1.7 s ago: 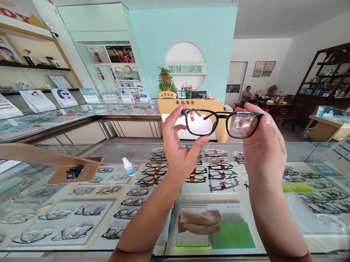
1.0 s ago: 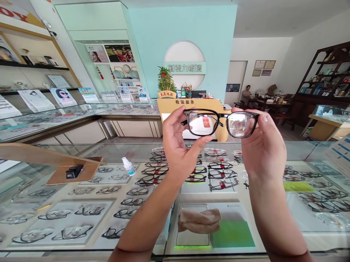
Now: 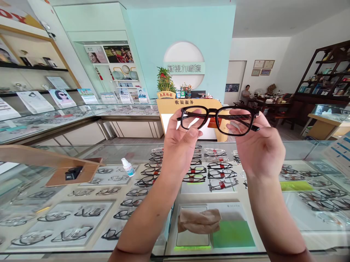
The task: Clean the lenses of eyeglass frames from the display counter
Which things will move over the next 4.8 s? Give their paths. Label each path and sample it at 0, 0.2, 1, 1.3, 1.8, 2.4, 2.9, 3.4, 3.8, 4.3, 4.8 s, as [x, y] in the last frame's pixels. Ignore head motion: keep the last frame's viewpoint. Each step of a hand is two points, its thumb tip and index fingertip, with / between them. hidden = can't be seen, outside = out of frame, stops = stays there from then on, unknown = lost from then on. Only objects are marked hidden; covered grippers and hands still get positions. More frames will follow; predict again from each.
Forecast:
black square-framed eyeglasses: [218, 120] [222, 115] [248, 108] [222, 146] [241, 162] [241, 164] [247, 169] stops
black round-framed eyeglasses: hidden hidden [242, 155] [242, 155] [242, 155] [242, 155] [242, 158] [242, 156] [237, 150] [215, 164] [210, 166]
left hand: [198, 130]/[188, 111] [193, 118]/[205, 120] [185, 116]/[195, 126] [167, 114]/[178, 121] [169, 113]/[181, 116] [178, 113]/[183, 120] [175, 113]/[179, 119] [172, 113]/[178, 119] [184, 121]/[181, 131] [205, 150]/[201, 152] [203, 167]/[203, 170]
right hand: [254, 118]/[240, 117] [222, 133]/[220, 125] [236, 135]/[238, 131] [243, 146]/[242, 143] [258, 165]/[253, 166] [253, 166]/[250, 168] [249, 158]/[246, 157] [248, 156]/[246, 156] [244, 149]/[242, 149] [220, 161]/[212, 159] [214, 168]/[206, 166]

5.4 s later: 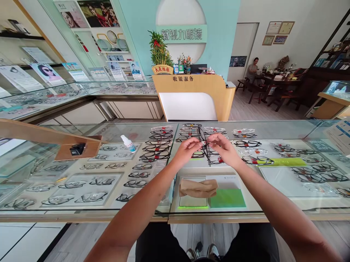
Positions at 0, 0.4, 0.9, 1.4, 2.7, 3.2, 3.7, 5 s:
black round-framed eyeglasses: [205, 144] [205, 146] [209, 145] [214, 138] [226, 130] [230, 129] [231, 129] [206, 149]
small white spray bottle with blue label: [129, 143] [129, 143] [129, 143] [129, 143] [129, 143] [123, 140] [117, 137] [192, 145]
left hand: [203, 144]/[199, 146] [205, 146]/[200, 147] [187, 134]/[188, 135] [191, 139]/[192, 131] [154, 125]/[144, 117] unknown
right hand: [209, 144]/[207, 141] [208, 145]/[208, 146] [211, 145]/[213, 144] [216, 137]/[218, 140] [228, 131]/[227, 132] [233, 130]/[232, 129] [234, 129]/[232, 128] [206, 151]/[209, 151]

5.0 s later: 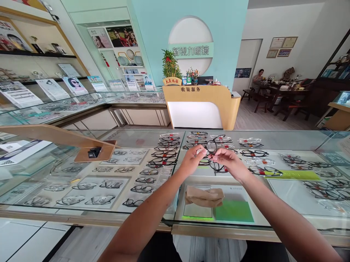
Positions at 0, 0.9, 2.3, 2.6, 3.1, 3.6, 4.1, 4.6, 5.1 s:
black round-framed eyeglasses: [214, 156] [218, 151] [231, 139] [232, 140] [231, 139] [230, 140] [230, 140] [230, 141] [224, 145]
small white spray bottle with blue label: [200, 151] [197, 153] [142, 147] stops
beige cleaning cloth: [205, 196] [205, 196] [205, 196] [217, 195] [209, 190] [213, 185] [213, 186] [211, 171] [212, 166]
left hand: [206, 150]/[203, 157] [206, 151]/[202, 157] [181, 137]/[180, 139] [212, 201]/[211, 197] [217, 181]/[217, 184] [219, 184]/[220, 182] [217, 175]/[214, 176] [212, 155]/[211, 155] [210, 152]/[207, 154]
right hand: [213, 158]/[216, 158] [219, 152]/[219, 152] [232, 140]/[233, 143] [233, 140]/[233, 142] [232, 140]/[233, 142] [232, 141]/[233, 143] [233, 141]/[234, 143] [232, 142]/[231, 143] [225, 145]/[225, 146]

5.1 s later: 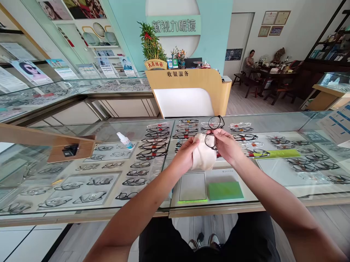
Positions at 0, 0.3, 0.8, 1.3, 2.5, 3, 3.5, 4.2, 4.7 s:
black round-framed eyeglasses: [214, 132] [214, 133] [213, 133] [210, 134] [206, 137] [221, 80] [217, 86] [221, 83] [220, 83]
beige cleaning cloth: [203, 154] [204, 155] [201, 149] [205, 148] [204, 152] [216, 104] [212, 112] [214, 108] [207, 114]
left hand: [200, 140]/[197, 142] [203, 142]/[201, 141] [200, 140]/[195, 143] [207, 147]/[206, 154] [210, 148]/[210, 146] [232, 95]/[221, 99] [225, 108]/[217, 108] [227, 108]/[221, 104] [204, 91]/[205, 107]
right hand: [214, 132]/[214, 133] [213, 133]/[214, 135] [213, 133]/[215, 135] [211, 136]/[212, 138] [209, 140]/[208, 143] [224, 79]/[214, 92] [218, 83]/[216, 94] [223, 81]/[222, 90] [224, 80]/[220, 89]

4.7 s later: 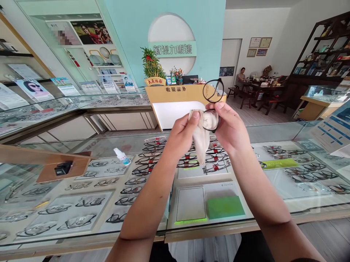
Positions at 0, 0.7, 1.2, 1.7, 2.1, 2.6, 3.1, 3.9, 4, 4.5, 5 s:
black round-framed eyeglasses: [212, 105] [202, 120] [198, 123] [198, 124] [201, 124] [201, 128] stops
beige cleaning cloth: [201, 133] [190, 128] [188, 126] [186, 128] [192, 129] [192, 138] stops
left hand: [198, 112]/[200, 124] [178, 102]/[189, 106] [181, 99]/[195, 108] [189, 106]/[190, 110] [202, 119]/[198, 112] [196, 118]/[195, 123] [198, 117]/[193, 123] [198, 127]/[193, 121] [199, 130]/[192, 122] [198, 116]/[192, 121] [192, 110]/[190, 123]
right hand: [215, 103]/[212, 109] [203, 118]/[206, 121] [197, 123]/[200, 126] [196, 125]/[200, 128] [200, 122]/[202, 126] [200, 128]/[202, 131] [199, 129]/[200, 131] stops

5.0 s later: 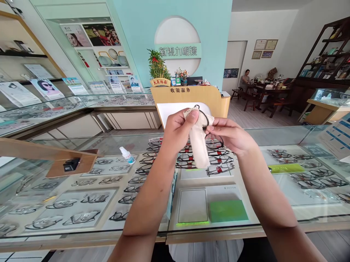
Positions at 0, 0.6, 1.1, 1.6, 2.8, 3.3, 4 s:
black round-framed eyeglasses: [206, 130] [204, 129] [217, 120] [223, 122] [201, 101] [201, 100] [201, 104]
beige cleaning cloth: [199, 138] [197, 138] [176, 118] [191, 127] [168, 120] [169, 120] [172, 127]
left hand: [200, 112]/[197, 125] [193, 106]/[194, 121] [200, 118]/[189, 102] [216, 128]/[207, 102] [193, 114]/[166, 87] [194, 113]/[167, 89] [204, 117]/[161, 87]
right hand: [206, 129]/[205, 131] [203, 129]/[202, 132] [220, 116]/[221, 124] [223, 121]/[226, 134] [218, 123]/[237, 90] [219, 120]/[234, 90] [217, 118]/[227, 94]

